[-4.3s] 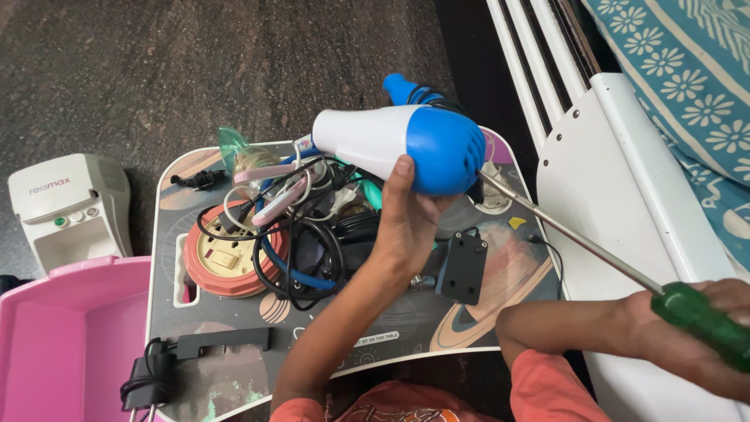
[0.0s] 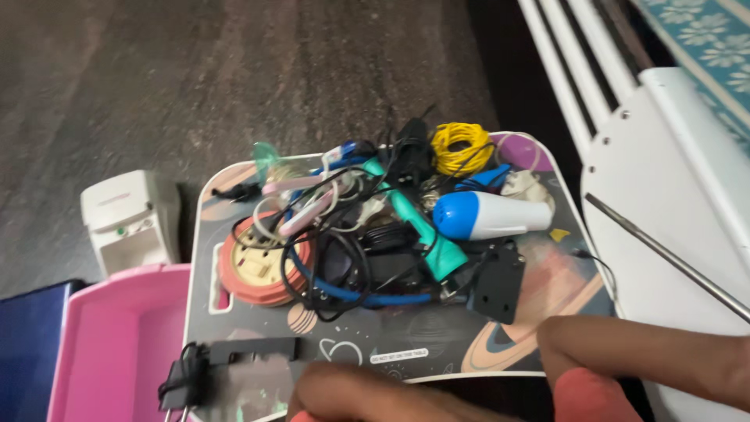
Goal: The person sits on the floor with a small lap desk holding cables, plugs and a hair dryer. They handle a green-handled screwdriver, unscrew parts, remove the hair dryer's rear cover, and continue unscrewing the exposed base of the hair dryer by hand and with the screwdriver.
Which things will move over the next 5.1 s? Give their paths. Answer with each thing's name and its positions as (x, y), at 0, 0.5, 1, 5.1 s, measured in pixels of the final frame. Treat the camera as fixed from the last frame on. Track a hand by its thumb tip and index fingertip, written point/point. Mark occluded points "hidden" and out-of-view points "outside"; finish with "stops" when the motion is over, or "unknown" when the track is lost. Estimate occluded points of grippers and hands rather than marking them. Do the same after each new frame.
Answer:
green-handled screwdriver: hidden hidden (685, 355) (620, 144)
round cream and coral extension cord reel: (264, 258) (264, 258) (264, 258) (450, 184)

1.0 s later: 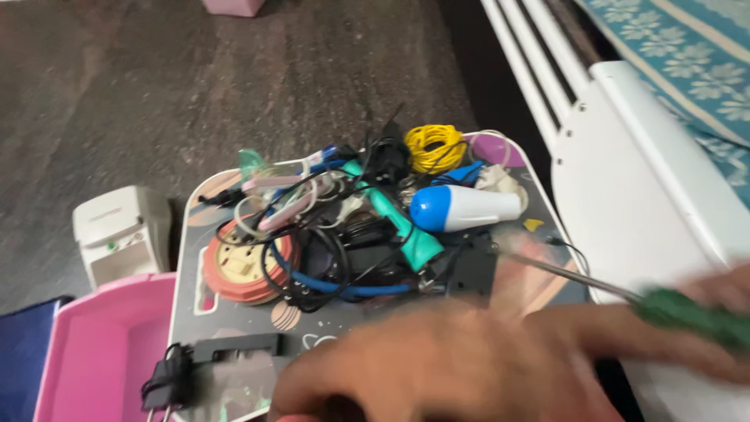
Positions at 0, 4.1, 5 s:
green-handled screwdriver: (627, 295) (569, 118) (545, 115)
round cream and coral extension cord reel: (248, 260) (417, 167) (424, 167)
left hand: outside/(586, 377) (371, 157)/(361, 134) (389, 157)/(374, 129)
right hand: (730, 284)/outside (674, 92)/(627, 102) (625, 92)/(604, 104)

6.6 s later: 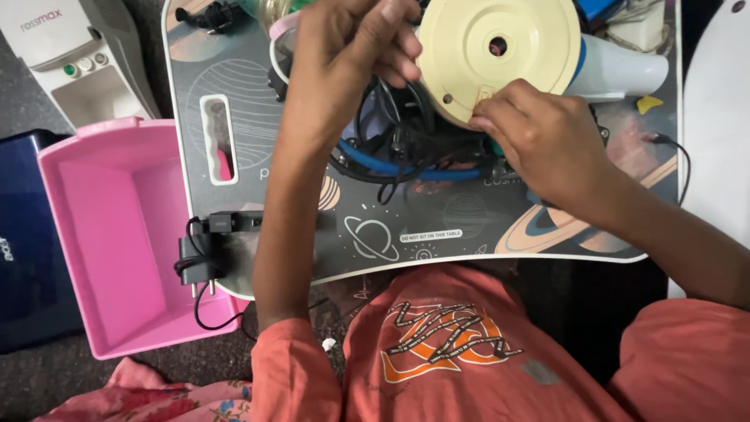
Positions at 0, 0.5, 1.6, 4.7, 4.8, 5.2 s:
green-handled screwdriver: (560, 13) (468, 26) (610, 198) (739, 86) (738, 83) (746, 108)
round cream and coral extension cord reel: (498, 47) (504, 50) (496, 45) hidden (509, 49) (513, 39)
left hand: (390, 5)/(412, 15) (448, 45)/(473, 52) (471, 131)/(474, 95) unknown
right hand: (477, 128)/(480, 116) (489, 128)/(488, 112) (480, 133)/(491, 97) (628, 71)/(623, 76) (626, 79)/(621, 78) (617, 102)/(614, 88)

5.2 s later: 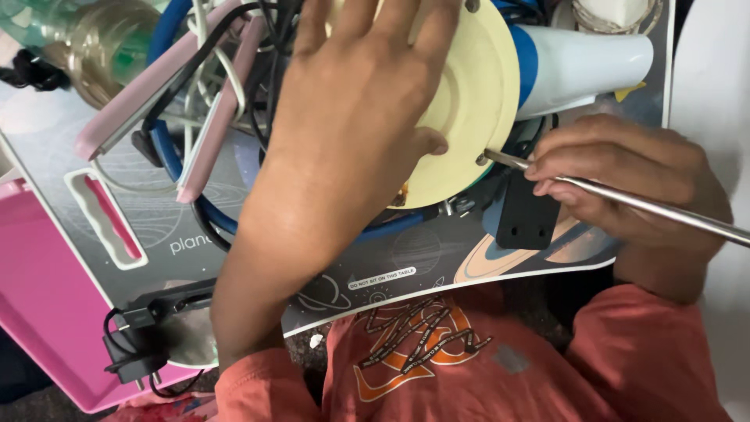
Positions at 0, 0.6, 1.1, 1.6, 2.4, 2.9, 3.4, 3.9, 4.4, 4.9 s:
green-handled screwdriver: (686, 218) (675, 176) (673, 203) (580, 286) (585, 274) (595, 271) (613, 275) (569, 295) (483, 283) (464, 257)
round cream and coral extension cord reel: (428, 105) (414, 97) (409, 93) (427, 91) (436, 92) (427, 95) (416, 99) (412, 94) (400, 82) (406, 67)
left hand: (430, 139)/outside (393, 111)/outside (395, 92)/outside (393, 144)/outside (383, 122)/outside (368, 121)/(347, 37) (351, 122)/(317, 51) (342, 116)/(302, 65) (358, 98)/outside (365, 85)/outside
right hand: (550, 185)/(549, 163) (533, 173)/(534, 156) (534, 182)/(526, 167) (482, 211)/(478, 187) (496, 191)/(495, 172) (514, 173)/(492, 193) (498, 177)/(499, 200) (483, 202)/(506, 197) (466, 189)/(466, 184) (453, 248)/(443, 239)

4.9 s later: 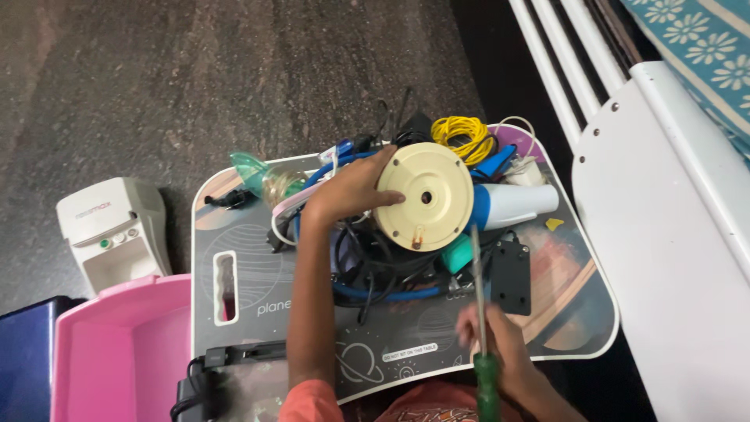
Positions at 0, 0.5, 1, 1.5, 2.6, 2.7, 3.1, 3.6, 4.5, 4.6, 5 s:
green-handled screwdriver: (482, 334) (426, 338) (503, 262) (509, 256) (496, 249) (498, 251) (496, 251) (495, 251) (492, 251) (492, 257) (512, 281)
round cream and coral extension cord reel: (424, 197) (424, 195) (431, 194) (436, 191) (428, 195) (427, 196) (427, 196) (428, 197) (435, 197) (440, 195) (428, 188)
left hand: (401, 200)/(391, 146) (416, 196)/(392, 143) (430, 189)/(416, 144) (435, 186)/(426, 141) (425, 191)/(402, 143) (422, 193)/(400, 143) (420, 191)/(400, 147) (422, 195)/(403, 147) (436, 193)/(418, 147) (442, 190)/(429, 140) (425, 178)/(414, 131)
right hand: (470, 322)/(461, 321) (440, 382)/(436, 350) (503, 294)/(509, 255) (509, 284)/(514, 244) (492, 276)/(501, 239) (492, 276)/(501, 239) (491, 278)/(500, 240) (490, 279)/(498, 240) (488, 279)/(493, 239) (494, 292)/(495, 247) (521, 318)/(513, 275)

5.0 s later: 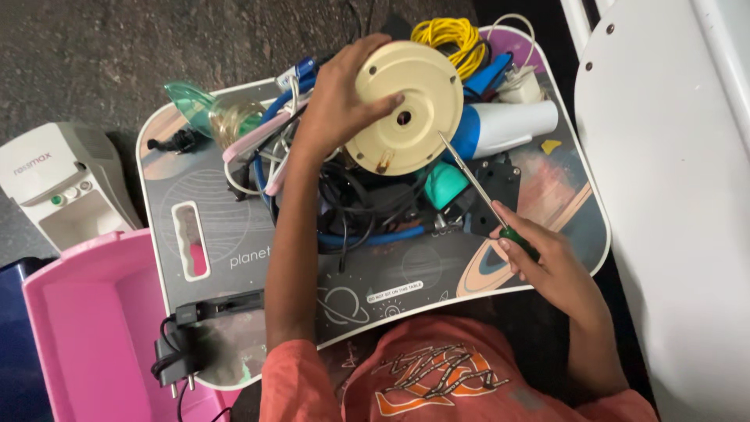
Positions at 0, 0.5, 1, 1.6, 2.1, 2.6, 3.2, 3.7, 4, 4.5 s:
green-handled screwdriver: (495, 209) (495, 230) (495, 234) (496, 211) (488, 204) (466, 181) (523, 21) outside outside outside
round cream and coral extension cord reel: (403, 111) (398, 109) (397, 113) (373, 109) (378, 106) (377, 105) (373, 109) (383, 104) stops
left hand: (399, 100)/(384, 40) (392, 94)/(372, 39) (389, 99)/(366, 66) (360, 95)/(333, 65) (372, 91)/(348, 41) (371, 92)/(348, 43) (365, 75)/(344, 50) (369, 68)/(351, 51) (369, 69)/(352, 54) (372, 76)/(350, 53)
right hand: (502, 246)/(496, 203) (508, 260)/(495, 218) (522, 241)/(488, 218) (508, 207)/(479, 183) (476, 194)/(462, 170) (476, 215)/(456, 172) (542, 88)/(539, 26) outside outside outside

